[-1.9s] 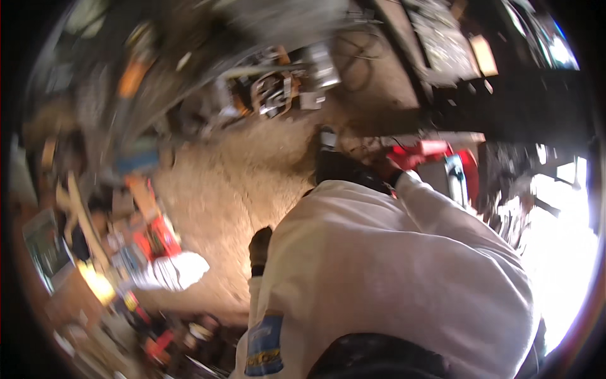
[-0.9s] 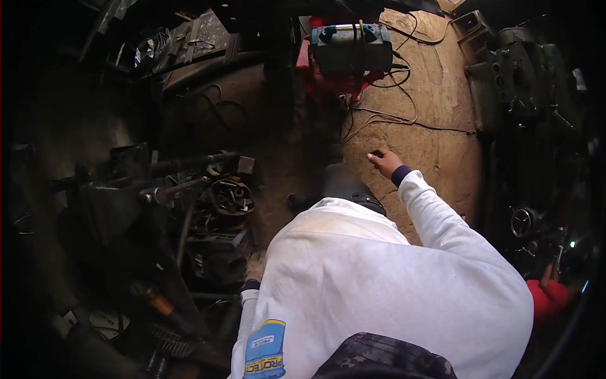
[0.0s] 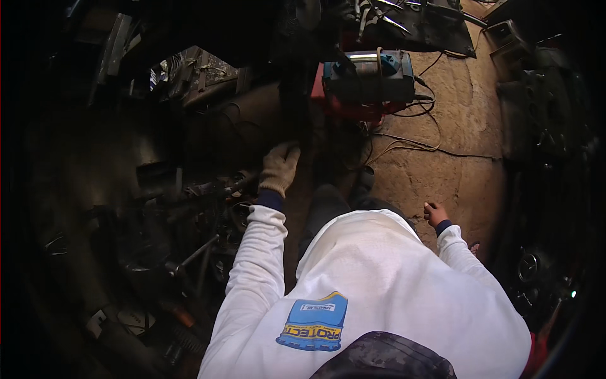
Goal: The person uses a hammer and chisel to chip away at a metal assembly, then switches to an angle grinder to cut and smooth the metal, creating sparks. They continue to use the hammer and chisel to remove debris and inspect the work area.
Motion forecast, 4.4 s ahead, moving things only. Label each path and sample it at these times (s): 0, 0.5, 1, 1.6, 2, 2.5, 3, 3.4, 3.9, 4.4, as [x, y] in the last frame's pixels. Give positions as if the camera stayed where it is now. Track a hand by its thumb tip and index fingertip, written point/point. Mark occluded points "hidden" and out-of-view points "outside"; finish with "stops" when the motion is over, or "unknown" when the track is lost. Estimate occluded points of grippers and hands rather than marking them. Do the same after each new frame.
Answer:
left hand: [296, 148]/[294, 145] [290, 42]/[283, 38] [293, 38]/[290, 36] [317, 65]/[322, 60] [335, 160]/[336, 156] [311, 185]/[312, 183] [312, 185]/[315, 182] [304, 172]/[304, 176] [286, 160]/[283, 158] [294, 165]/[288, 160]
right hand: [424, 203]/[422, 205] [408, 232]/[409, 234] [404, 228]/[406, 230] [412, 222]/[415, 223] [411, 226]/[414, 227] [414, 227]/[417, 227] [421, 217]/[423, 218] [412, 202]/[415, 203] [402, 194]/[405, 195] [409, 213]/[409, 216]

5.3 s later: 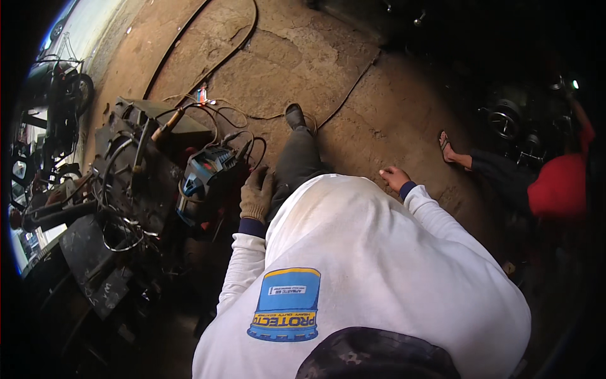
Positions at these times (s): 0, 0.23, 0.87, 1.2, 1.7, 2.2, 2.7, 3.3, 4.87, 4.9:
left hand: [270, 175]/[265, 168] [268, 109]/[264, 103] [203, 44]/[203, 51] [196, 54]/[199, 66] [203, 49]/[210, 56] [118, 74]/[124, 79] [138, 69]/[145, 68] [124, 67]/[133, 66] [95, 62]/[102, 57] [95, 62]/[102, 57]
right hand: [379, 170]/[382, 172] [377, 140]/[381, 143] [344, 53]/[348, 58] outside/[305, 2] outside [163, 1]/[162, 6] [118, 49]/[122, 48] [75, 150]/[79, 149] [68, 276]/[77, 279] [68, 276]/[77, 278]

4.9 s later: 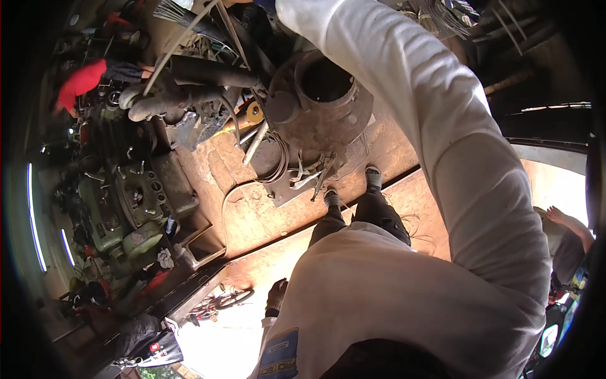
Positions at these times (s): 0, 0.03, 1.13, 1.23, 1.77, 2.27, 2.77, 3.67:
thin gray welding rod: [177, 42] [176, 41] [161, 74] [163, 72] [207, 55] [211, 52] [204, 31] hidden
left hand: [286, 283]/[284, 280] [287, 283]/[285, 280] [298, 244]/[295, 241] [298, 240]/[295, 238] [302, 221]/[299, 219] [302, 220]/[298, 219] [306, 267]/[303, 264] [315, 267]/[313, 263]
right hand: outside outside [234, 52]/[246, 45] [242, 47]/[254, 42] [251, 41]/[264, 39] [243, 36]/[263, 42] outside [282, 36]/[280, 29]

